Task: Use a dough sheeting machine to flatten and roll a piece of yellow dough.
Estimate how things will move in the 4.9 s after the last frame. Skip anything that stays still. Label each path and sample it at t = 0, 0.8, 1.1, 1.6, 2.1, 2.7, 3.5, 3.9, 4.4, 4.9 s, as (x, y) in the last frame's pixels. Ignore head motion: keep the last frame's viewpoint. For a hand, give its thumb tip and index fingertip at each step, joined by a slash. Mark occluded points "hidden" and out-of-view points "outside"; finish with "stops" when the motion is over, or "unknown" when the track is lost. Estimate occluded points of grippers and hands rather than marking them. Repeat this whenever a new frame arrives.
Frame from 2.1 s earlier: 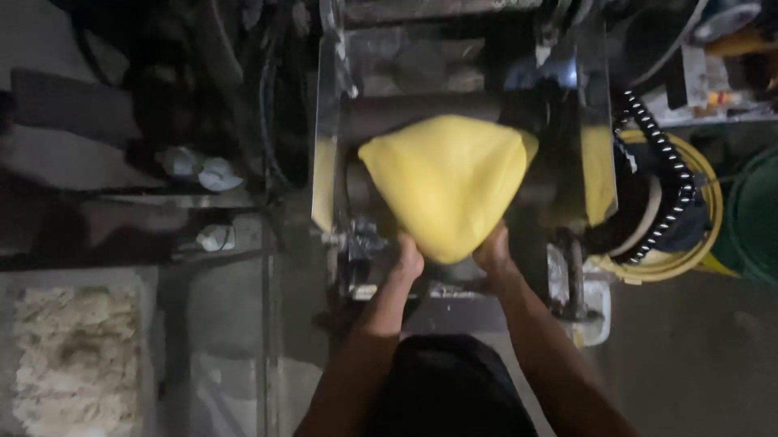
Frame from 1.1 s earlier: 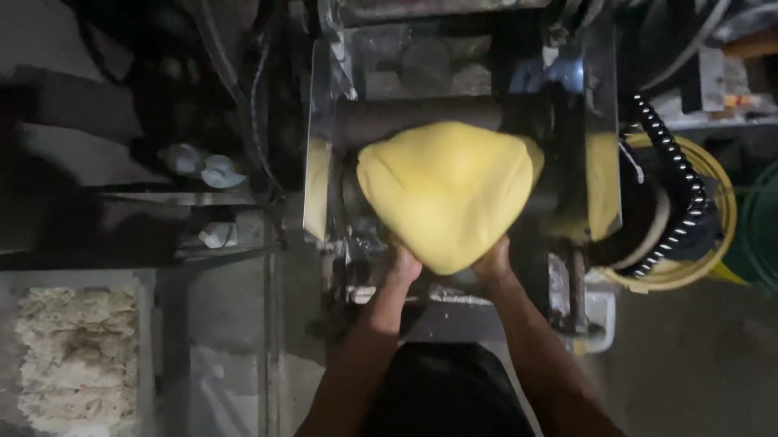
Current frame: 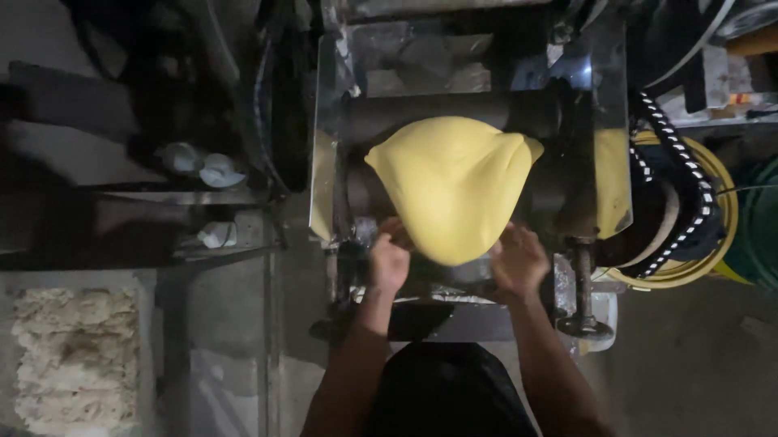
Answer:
yellow dough: (453, 183) (450, 195) (453, 161) (445, 183) (448, 174) (441, 193) (442, 171) (434, 190) (441, 175) (440, 187)
left hand: (385, 230)/(400, 219) (386, 213)/(393, 207) (394, 201)/(402, 193) (429, 243)/(413, 215) (432, 237)/(426, 212) (424, 252)/(407, 221) (392, 234)/(390, 215) (372, 251)/(378, 220) (387, 201)/(394, 193) (376, 233)/(382, 231)
right hand: (524, 236)/(512, 225) (490, 234)/(472, 218) (505, 213)/(487, 194) (460, 239)/(465, 220) (466, 235)/(459, 218) (456, 251)/(471, 220) (502, 245)/(490, 225) (489, 229)/(475, 216) (491, 212)/(476, 197) (500, 229)/(488, 227)

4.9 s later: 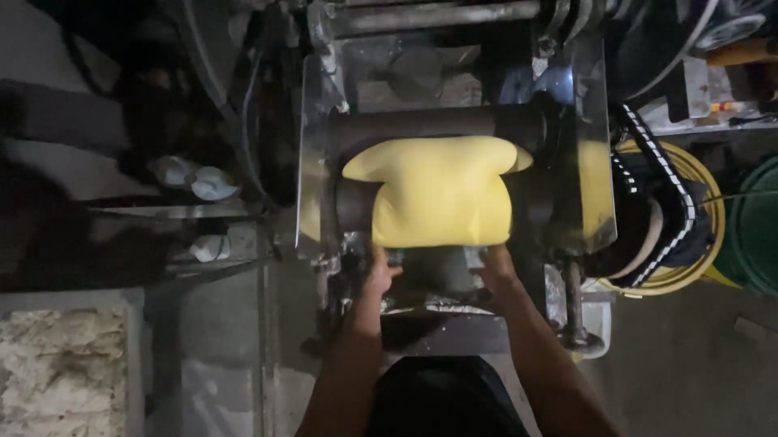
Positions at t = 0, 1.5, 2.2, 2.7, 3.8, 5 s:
yellow dough: (441, 189) (451, 192) (455, 194) (456, 181) stops
left hand: (376, 237)/(382, 234) (400, 219)/(407, 210) (392, 237)/(404, 221) (377, 225)/(392, 219) (374, 238)/(388, 230) (388, 251)/(394, 250)
right hand: (503, 231)/(491, 230) (499, 218)/(478, 209) (507, 233)/(490, 216) (528, 229)/(509, 219) (531, 245)/(509, 227) (521, 252)/(513, 260)

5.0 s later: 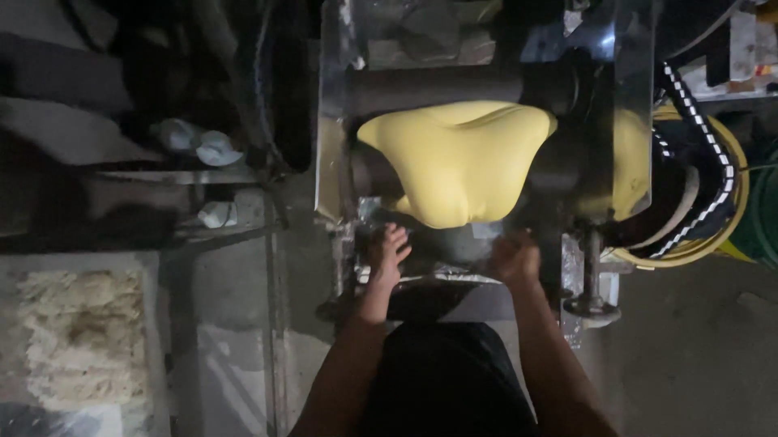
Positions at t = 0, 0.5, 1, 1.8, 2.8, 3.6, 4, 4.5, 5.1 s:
yellow dough: (459, 158) (452, 167) (453, 152) (448, 166) (444, 174) (442, 183) (447, 163) (441, 170) (452, 152)
left hand: (386, 227)/(392, 226) (396, 209)/(407, 202) (378, 213)/(386, 206) (388, 208)/(403, 199) (399, 204)/(408, 194) (381, 203)/(381, 201) (394, 195)/(400, 193) (399, 237)/(381, 218) (396, 200)/(412, 192)
right hand: (523, 229)/(514, 237) (486, 203)/(472, 190) (526, 233)/(511, 235) (505, 206)/(488, 194) (490, 214)/(471, 191) (487, 203)/(476, 188) (487, 195)/(476, 186) (498, 215)/(486, 210) (527, 195)/(502, 177)

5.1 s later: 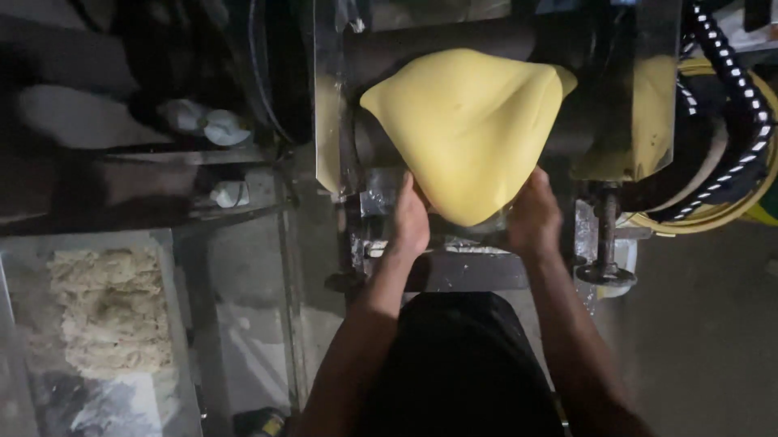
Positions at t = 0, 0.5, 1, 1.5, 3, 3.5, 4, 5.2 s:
yellow dough: (467, 129) (460, 145) (463, 143) (454, 146) (462, 152) (461, 139) (457, 149) (452, 143)
left hand: (407, 182)/(424, 173) (387, 191)/(391, 188) (399, 163)/(404, 153) (383, 202)/(386, 199) (402, 175)/(415, 166) (387, 197)/(388, 190) (387, 178)/(403, 172) (397, 158)/(410, 146)
right hand: (548, 175)/(521, 155) (515, 184)/(505, 184) (511, 180)/(492, 165) (519, 203)/(505, 202) (498, 188)/(489, 165) (528, 200)/(514, 200) (503, 180)/(480, 167) (502, 175)/(483, 155)

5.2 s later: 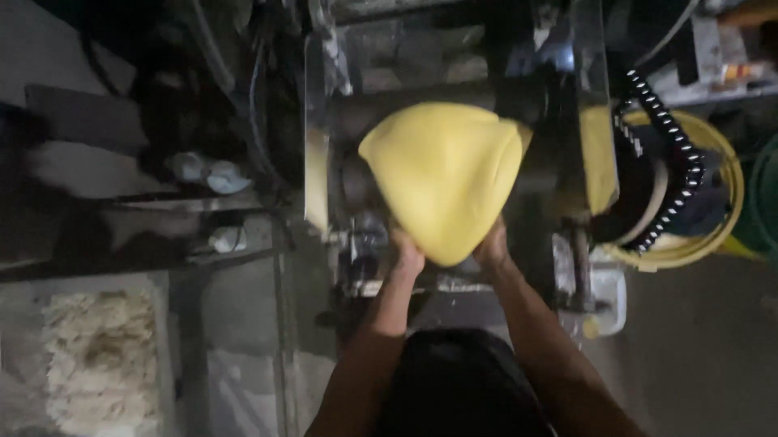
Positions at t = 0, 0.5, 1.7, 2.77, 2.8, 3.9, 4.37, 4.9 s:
yellow dough: (444, 175) (451, 169) (450, 181) (444, 187) (444, 181) (440, 191) (440, 173) (436, 205)
left hand: (393, 190)/(404, 179) (382, 225)/(390, 222) (390, 226)/(394, 223) (386, 229)/(389, 222) (386, 228)/(390, 221) (385, 228)/(388, 223) (400, 211)/(409, 200) (408, 249)/(414, 237)
right hand: (493, 203)/(473, 185) (516, 213)/(506, 211) (497, 216)/(486, 201) (490, 223)/(479, 203) (489, 223)/(477, 204) (483, 219)/(476, 216) (494, 205)/(476, 196) (584, 336)/(575, 317)

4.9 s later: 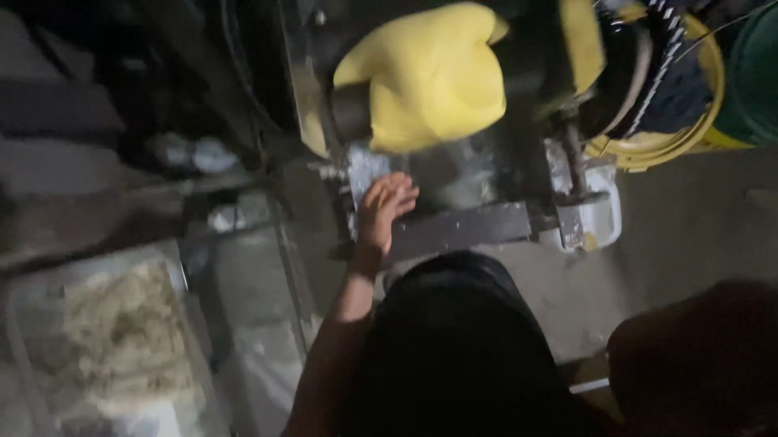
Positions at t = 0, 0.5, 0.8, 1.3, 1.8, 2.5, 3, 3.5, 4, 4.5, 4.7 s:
yellow dough: (425, 75) (425, 75) (425, 75) (443, 100) (434, 124) (426, 104) (422, 116) (425, 105) (419, 121) (426, 96) (424, 120)
left hand: (397, 192)/(401, 181) (398, 221)/(401, 208) (409, 249)/(413, 234) (397, 204)/(405, 213) (372, 171)/(380, 169) (353, 175)/(362, 170) (371, 165)/(380, 153) (356, 178)/(364, 164) (372, 177)/(375, 176) (361, 186)/(364, 179) (369, 199)/(374, 199)
right hand: (581, 250)/(571, 235) (605, 362)/(599, 349) (604, 328)/(597, 317) (495, 180)/(485, 185) (495, 152)/(479, 136) (506, 153)/(496, 148) (481, 137)/(466, 127) (515, 149)/(496, 133) (465, 146)/(459, 130) (498, 156)/(487, 153) (494, 171)/(480, 174)

